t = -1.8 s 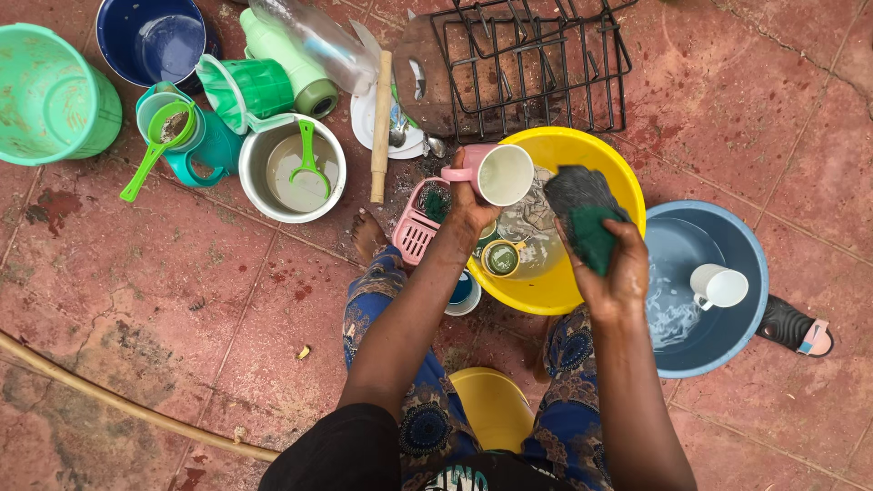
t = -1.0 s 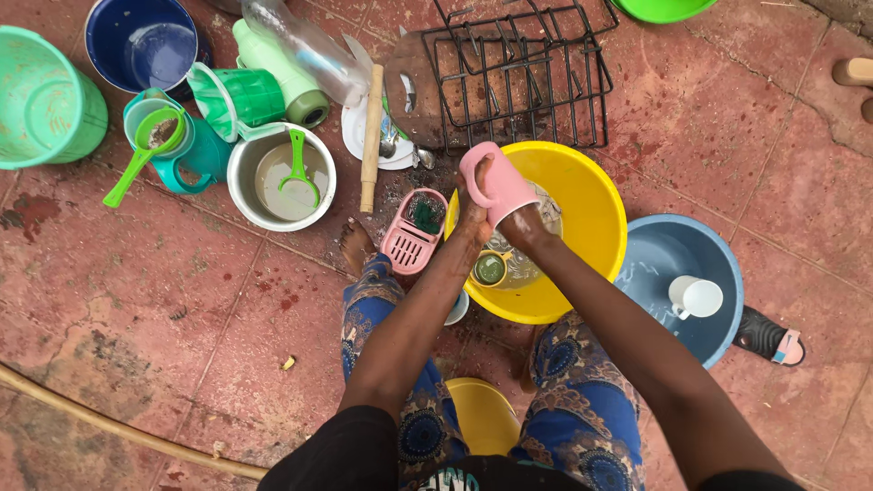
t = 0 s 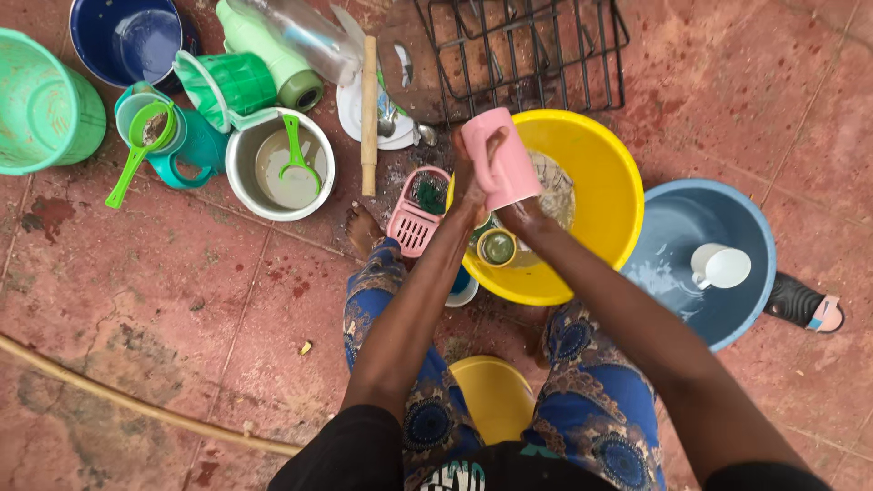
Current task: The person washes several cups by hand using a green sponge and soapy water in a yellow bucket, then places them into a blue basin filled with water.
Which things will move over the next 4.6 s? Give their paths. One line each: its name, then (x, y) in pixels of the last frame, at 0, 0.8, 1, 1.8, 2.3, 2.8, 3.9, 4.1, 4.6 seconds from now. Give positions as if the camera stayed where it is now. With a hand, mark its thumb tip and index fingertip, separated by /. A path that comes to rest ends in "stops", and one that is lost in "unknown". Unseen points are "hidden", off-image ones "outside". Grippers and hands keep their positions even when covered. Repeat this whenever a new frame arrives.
pink mug: (501, 158) (507, 168) (517, 167) (525, 145) (541, 157) (504, 164) (487, 166) stops
left hand: (500, 134)/(475, 123) (491, 132)/(502, 127) (494, 132)/(530, 122) (511, 123)/(538, 116) (520, 148)/(530, 103) (503, 129)/(503, 121) (484, 125)/(469, 129) (487, 131)/(472, 135) (490, 137)/(474, 141)
right hand: (497, 159)/(487, 148) (495, 187)/(500, 165) (507, 171)/(509, 157) (533, 149)/(518, 137) (540, 172)/(526, 159) (502, 185)/(498, 171) (507, 197)/(510, 182) (526, 202)/(524, 191) (544, 238)/(537, 225)

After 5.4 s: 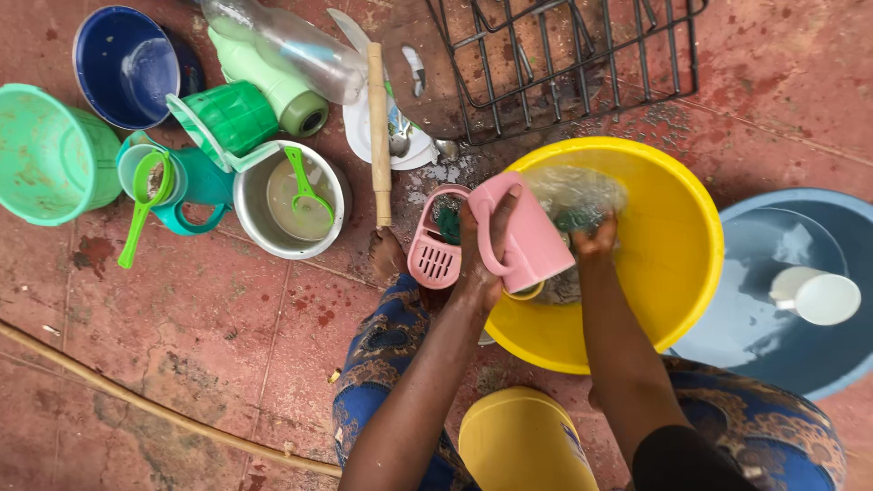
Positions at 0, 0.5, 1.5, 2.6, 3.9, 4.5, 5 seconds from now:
pink mug: (521, 233) (522, 214) (518, 209) (528, 240) (504, 254) (547, 258) (627, 260)
green and dark grey scouring sponge: (578, 221) (531, 330) (627, 368) (600, 370) (549, 364) stops
left hand: (515, 194)/(501, 187) (486, 190)/(533, 184) (515, 197)/(485, 152) (475, 212)/(527, 192) (507, 223)/(517, 221) (505, 214)/(553, 214) (585, 246)/(557, 277)
right hand: (593, 202)/(594, 198) (538, 304)/(544, 267) (704, 314)/(653, 259) (588, 282)/(576, 233) (548, 253)/(541, 258) (575, 280)/(570, 235) (610, 279)/(630, 233)

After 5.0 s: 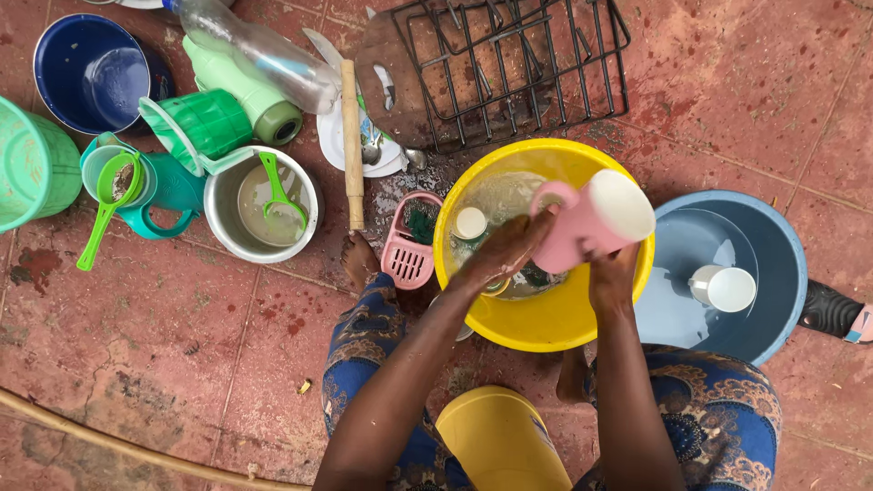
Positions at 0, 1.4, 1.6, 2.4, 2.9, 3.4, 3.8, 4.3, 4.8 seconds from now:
pink mug: (593, 221) (640, 301) (654, 292) hidden hidden hidden hidden hidden hidden
green and dark grey scouring sponge: (537, 276) (537, 276) (537, 276) (508, 243) (496, 244) (243, 292) (298, 273) (418, 337) (441, 310)
left hand: (557, 212)/(532, 251) (373, 204)/(385, 196) (365, 201)/(377, 187) (361, 203)/(381, 186) (352, 205)/(373, 188) (532, 272)/(525, 245) (501, 233)/(495, 234) (409, 200)/(351, 177) (413, 198)/(368, 173)
right hand: (581, 234)/(594, 201) (651, 274)/(651, 277) (679, 264)/(672, 263) (574, 220)/(573, 208) (608, 189)/(590, 197) (571, 219)/(552, 234) (548, 216)/(534, 221) (482, 321)/(486, 322) (467, 310)/(472, 303)

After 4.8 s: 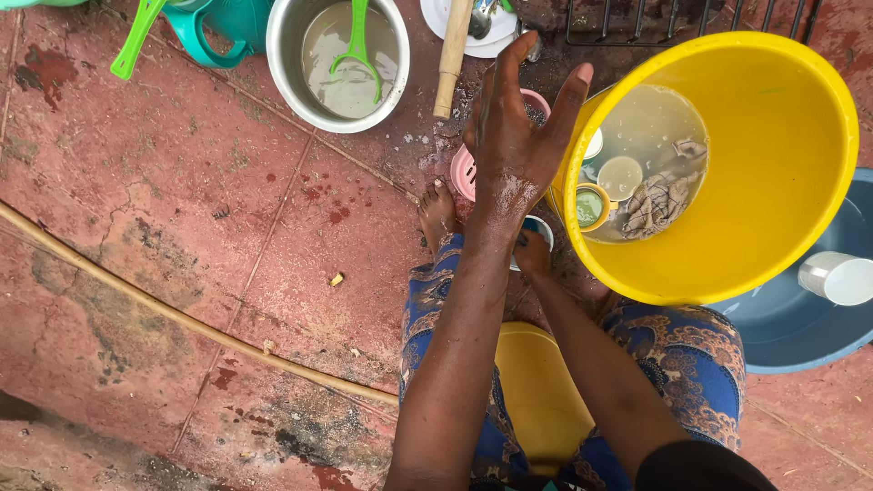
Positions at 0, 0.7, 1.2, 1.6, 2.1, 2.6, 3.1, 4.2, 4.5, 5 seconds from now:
green and dark grey scouring sponge: (524, 233) (552, 301) (537, 296) (541, 294) (546, 301) outside hidden (720, 217) (706, 210) (683, 199)
yellow plastic mug: (589, 207) (573, 214) (566, 216) (588, 195) (732, 155) (692, 167) (704, 167) (757, 131) (713, 158) (715, 131)
left hand: (593, 82)/(528, 32) (586, 195)/(592, 171) (577, 196)/(573, 190) (588, 163)/(587, 172) (699, 124)/(736, 125) (659, 127)/(686, 124) (702, 146)/(656, 100) (680, 93)/(722, 72) (707, 92)/(699, 85) (676, 106)/(702, 99)
right hand: (510, 238)/(516, 232) (546, 268)/(543, 260) (537, 264)/(536, 259) (544, 261)/(544, 253) (545, 283)/(537, 271) (839, 321)/(796, 290) (660, 178)/(665, 144) (713, 139)/(712, 114) (662, 214)/(667, 170) (639, 143)/(651, 115)

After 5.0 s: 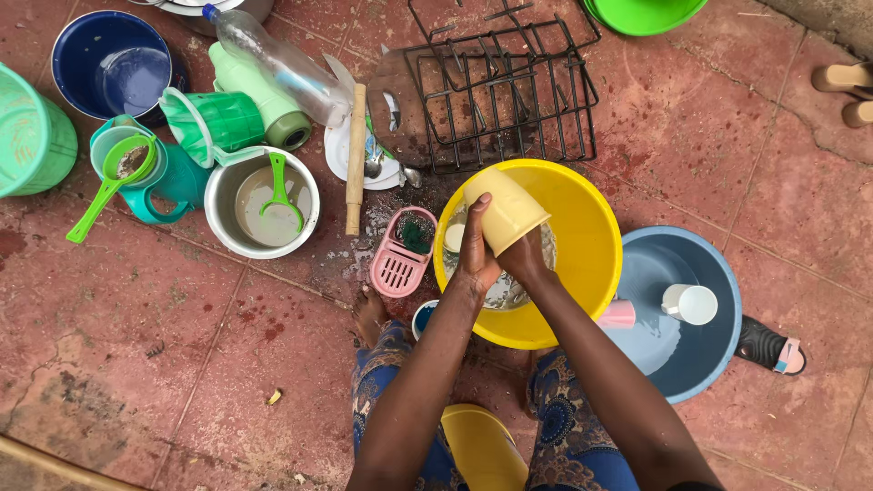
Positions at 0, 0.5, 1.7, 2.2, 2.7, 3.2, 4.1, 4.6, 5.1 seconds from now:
green and dark grey scouring sponge: (506, 252) (495, 250) (544, 286) (528, 253) (530, 231) (543, 229) (526, 283) (509, 259) (513, 265)
yellow plastic mug: (506, 209) (495, 203) (515, 236) (503, 271) (517, 272) (516, 268) (532, 219) (480, 201) (465, 202)
left hand: (479, 200)/(505, 195) (472, 191)/(486, 183) (481, 202)/(513, 206) (500, 224)/(501, 235) (529, 262)/(500, 262) (478, 232)/(491, 251) (506, 229)/(525, 214) (465, 209)/(492, 200) (455, 216)/(472, 200)
right hand: (485, 228)/(486, 210) (496, 201)/(493, 186) (552, 248)/(539, 223) (522, 228)/(517, 219) (537, 224)/(525, 221) (550, 214)/(532, 215) (554, 226)/(552, 218) (505, 247)/(507, 238) (507, 237)/(513, 229)

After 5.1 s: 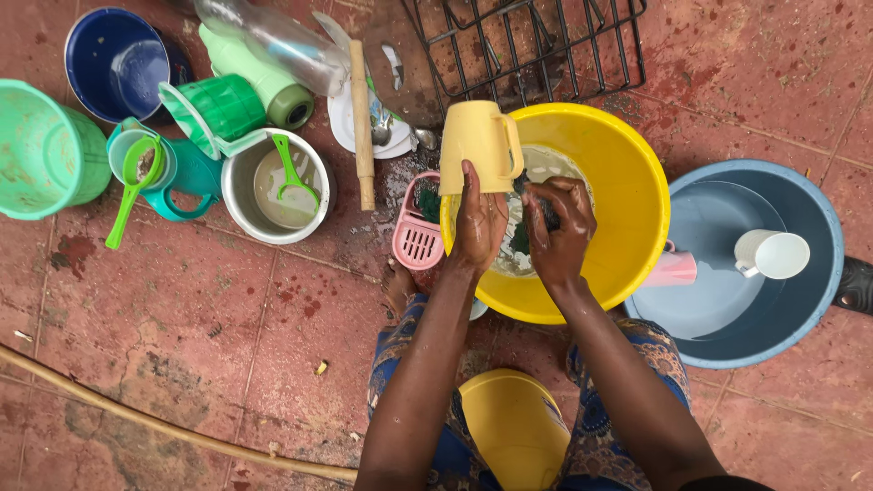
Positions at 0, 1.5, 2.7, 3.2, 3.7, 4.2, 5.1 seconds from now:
green and dark grey scouring sponge: (529, 225) (536, 220) (624, 171) (590, 195) (554, 200) (560, 207) (513, 229)
yellow plastic mug: (476, 147) (491, 135) (524, 167) (550, 209) (504, 159) (517, 198) (510, 170)
left hand: (461, 167)/(487, 141) (475, 161)/(507, 141) (497, 164)/(511, 156) (557, 217)/(557, 216) (548, 192)/(530, 168) (490, 154)/(511, 156) (512, 165)/(482, 151)
right hand: (523, 191)/(530, 181) (531, 187)/(537, 181) (679, 147)/(620, 127) (595, 151)/(573, 145) (556, 180)/(553, 161) (543, 189)/(546, 163) (506, 206)/(501, 181)

